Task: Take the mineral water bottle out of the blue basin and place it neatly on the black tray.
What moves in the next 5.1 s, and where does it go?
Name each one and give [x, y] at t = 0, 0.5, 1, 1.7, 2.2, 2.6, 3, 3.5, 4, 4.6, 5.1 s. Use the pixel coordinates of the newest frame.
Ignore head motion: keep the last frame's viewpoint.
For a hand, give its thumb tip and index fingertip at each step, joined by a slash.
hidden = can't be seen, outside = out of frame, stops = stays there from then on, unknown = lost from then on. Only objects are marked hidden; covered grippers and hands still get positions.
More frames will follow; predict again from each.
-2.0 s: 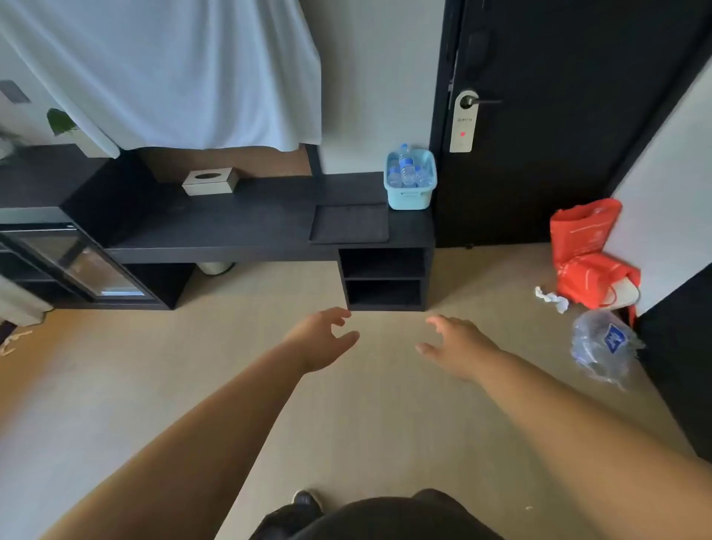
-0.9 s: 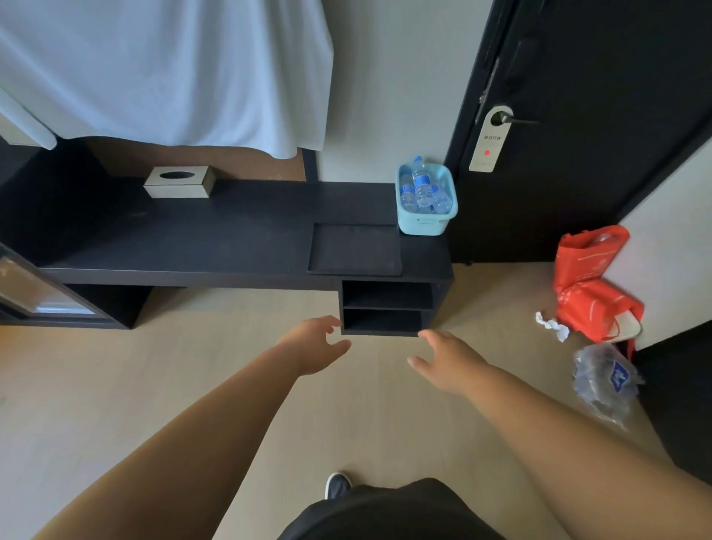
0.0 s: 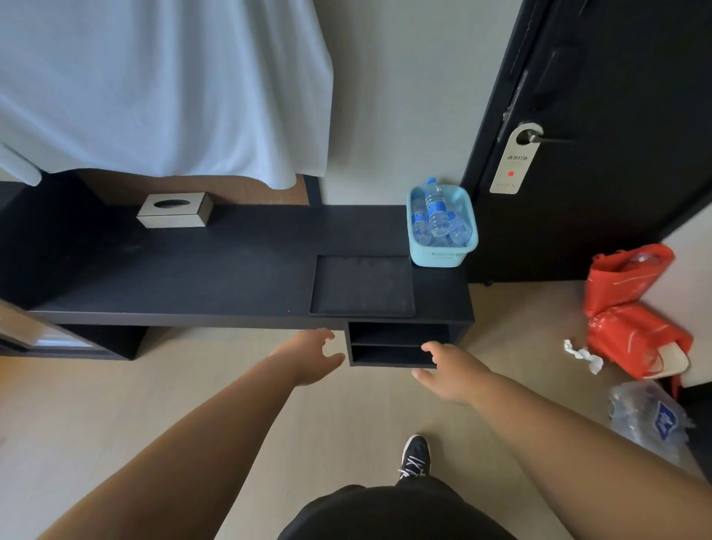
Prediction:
left hand: [342, 354]/[329, 335] [376, 296]/[359, 285] [376, 264]/[360, 257] [371, 216]/[364, 213] [386, 208]/[378, 206] [411, 207]/[398, 209] [431, 201]/[418, 206] [434, 206]/[423, 206] [443, 199]/[421, 205] [441, 196]/[429, 200] [434, 201]/[425, 205]
right hand: [414, 367]/[424, 343] [441, 305]/[446, 289] [442, 273]/[446, 262] [425, 228]/[434, 230] [433, 221]/[441, 222] [458, 217]/[461, 217] [456, 208]/[461, 209] [451, 213]/[457, 209] [447, 214]/[454, 214] [444, 220]/[452, 220] [435, 220]/[452, 223]

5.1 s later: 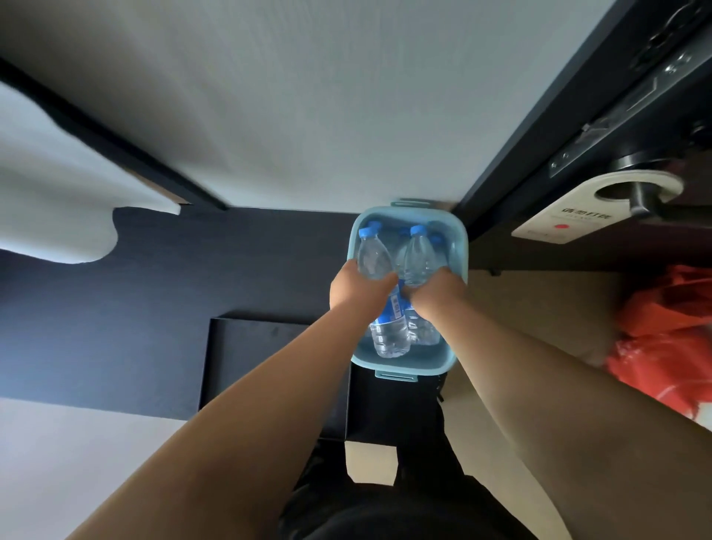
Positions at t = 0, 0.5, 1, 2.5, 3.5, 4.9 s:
blue-capped water bottle: [382, 294] [324, 325] [226, 384] [216, 376] stops
blue-capped water bottle: [419, 287] [391, 307] [296, 358] [240, 372] [244, 362] [244, 362]
left hand: [390, 276]/[375, 274] [331, 294]/[324, 301] [234, 361]/[223, 364] [220, 367]/[202, 364] [296, 336]/[284, 315] [402, 299]/[363, 286]
right hand: [396, 287]/[429, 286] [371, 306]/[400, 299] [278, 362]/[309, 350] [239, 382]/[262, 373] [350, 336]/[360, 334] [411, 288]/[413, 288]

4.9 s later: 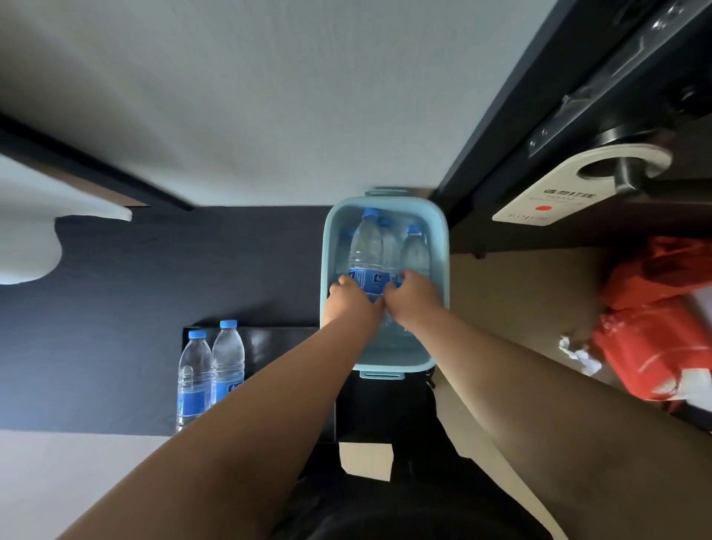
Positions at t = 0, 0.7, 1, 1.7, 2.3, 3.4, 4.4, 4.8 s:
blue-capped water bottle: [367, 273] [353, 280] [328, 282] [301, 300] [297, 299] [262, 369] [255, 377] [258, 371]
blue-capped water bottle: [389, 262] [389, 262] [389, 262] [378, 274] [379, 274] [291, 374] [282, 379] [292, 374]
left hand: [383, 294]/[343, 283] [370, 302]/[340, 303] [341, 312]/[315, 309] [313, 327]/[290, 323] [310, 328]/[287, 326] [275, 393]/[250, 395] [240, 402]/[233, 388] [241, 363]/[242, 372]
right hand: [393, 282]/[395, 281] [376, 290]/[386, 293] [364, 298]/[382, 294] [345, 291]/[399, 280] [357, 289]/[388, 285] [277, 385]/[297, 381] [281, 394]/[295, 393] [276, 361]/[287, 352]

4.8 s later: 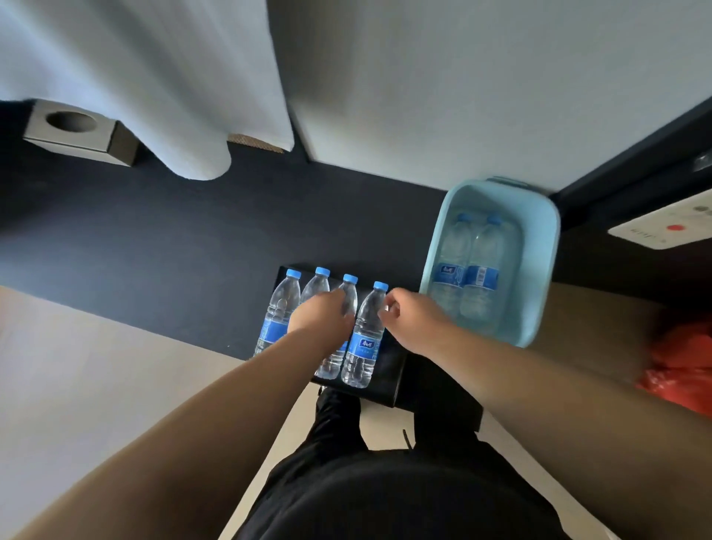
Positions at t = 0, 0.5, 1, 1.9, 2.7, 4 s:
blue-capped water bottle: [451, 268] [451, 268] [451, 268] [455, 267] [436, 267] [300, 318]
blue-capped water bottle: [483, 272] [483, 272] [483, 272] [486, 271] [474, 275] [391, 337]
left hand: [348, 302]/[341, 312] [444, 272]/[433, 266] [460, 278]/[449, 276] [468, 282]/[439, 276] [450, 288]/[427, 279] [305, 340]/[287, 326]
right hand: [381, 307]/[386, 304] [493, 275]/[502, 272] [485, 272]/[502, 269] [469, 280]/[481, 284] [456, 280]/[469, 289] [376, 342]/[400, 348]

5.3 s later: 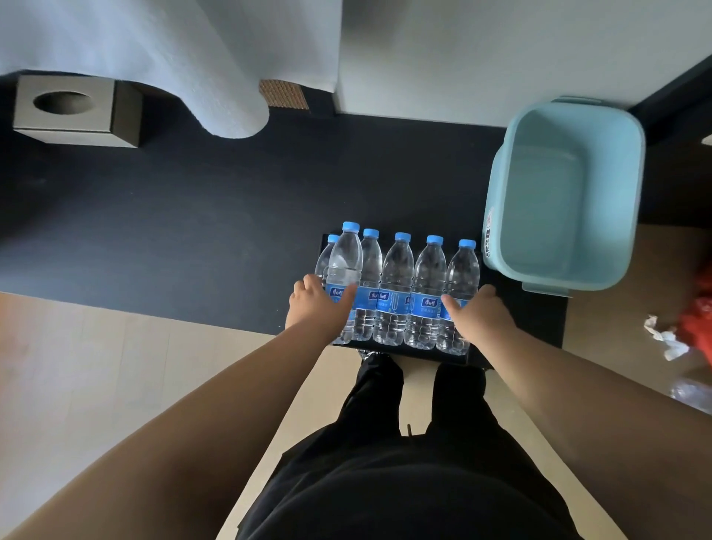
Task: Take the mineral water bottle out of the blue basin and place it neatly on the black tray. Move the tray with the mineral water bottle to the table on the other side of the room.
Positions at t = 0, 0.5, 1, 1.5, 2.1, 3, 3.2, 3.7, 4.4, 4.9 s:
black tray: [397, 299] [397, 299] [397, 299] [397, 299] [361, 280] [278, 352] [209, 414] outside outside outside
blue-capped water bottle: [324, 278] [324, 278] [324, 278] [324, 278] [258, 287] [133, 414] [77, 478] outside outside outside
blue-capped water bottle: [367, 287] [367, 287] [367, 287] [367, 287] [322, 273] [192, 376] [116, 451] outside outside outside
blue-capped water bottle: [394, 291] [394, 291] [394, 291] [394, 291] [364, 267] [258, 326] [182, 390] outside outside outside
blue-capped water bottle: [426, 294] [426, 294] [426, 294] [426, 294] [411, 260] [327, 277] [249, 334] outside outside outside
blue-capped water bottle: [343, 284] [345, 284] [344, 286] [340, 287] [287, 284] [123, 428] [31, 527] outside outside outside
blue-capped water bottle: [458, 297] [462, 297] [463, 298] [459, 291] [454, 259] [398, 253] [312, 310] outside outside outside
left hand: [353, 284]/[318, 283] [333, 268]/[315, 284] [328, 256]/[320, 284] [320, 263]/[312, 285] [247, 255]/[270, 286] outside/[148, 400] outside/[64, 482] outside outside outside
right hand: [445, 296]/[483, 301] [445, 287]/[468, 300] [450, 275]/[471, 293] [440, 278]/[466, 285] [419, 248]/[469, 233] [332, 257]/[381, 203] [246, 316]/[298, 265] outside outside outside

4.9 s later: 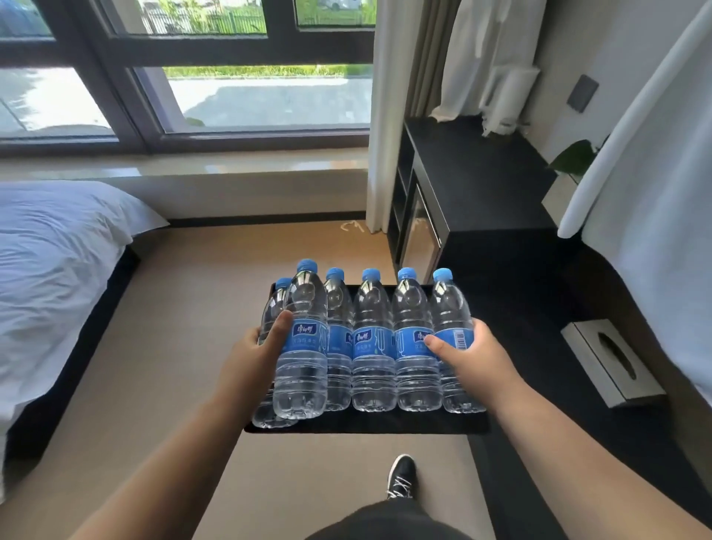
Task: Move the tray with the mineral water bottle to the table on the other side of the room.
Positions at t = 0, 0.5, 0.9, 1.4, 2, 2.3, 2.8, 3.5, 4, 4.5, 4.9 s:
black tray: [368, 359] [391, 267] [385, 236] [344, 179] [322, 141] [336, 125] [379, 105] [436, 110] [448, 128] [452, 147] [454, 153]
blue-capped water bottle: [274, 350] [307, 277] [308, 248] [284, 191] [274, 150] [290, 133] [337, 109] [407, 103] [439, 112] [446, 129] [447, 135]
blue-capped water bottle: [336, 340] [360, 260] [357, 231] [323, 177] [307, 140] [322, 124] [366, 104] [429, 106] [451, 123] [456, 141] [457, 146]
blue-capped water bottle: [373, 341] [391, 260] [384, 230] [346, 177] [327, 142] [340, 126] [382, 107] [441, 117] [456, 138] [460, 157] [461, 162]
blue-capped water bottle: [414, 340] [427, 246] [417, 215] [368, 161] [344, 127] [355, 113] [398, 95] [454, 112] [462, 139] [465, 158] [467, 164]
blue-capped water bottle: [303, 338] [335, 258] [334, 228] [302, 173] [289, 134] [305, 117] [352, 97] [418, 100] [445, 116] [451, 133] [452, 138]
blue-capped water bottle: [454, 341] [457, 245] [442, 214] [392, 163] [365, 130] [375, 117] [416, 100] [467, 116] [467, 139] [470, 157] [473, 165]
left hand: [290, 312]/[294, 334] [330, 225]/[325, 258] [331, 195]/[325, 232] [295, 143]/[297, 175] [283, 104]/[288, 136] [300, 88]/[301, 120] [350, 72]/[347, 98] [420, 80]/[418, 99] [451, 96]/[450, 114] [459, 114]/[451, 135] [461, 122]/[451, 139]
right hand: [427, 336]/[457, 319] [433, 249]/[449, 238] [422, 219]/[435, 213] [377, 170]/[393, 165] [354, 137]/[371, 139] [364, 124]/[379, 126] [404, 104]/[420, 109] [459, 116]/[476, 126] [466, 142]/[479, 159] [469, 160]/[475, 178] [470, 165]/[475, 183]

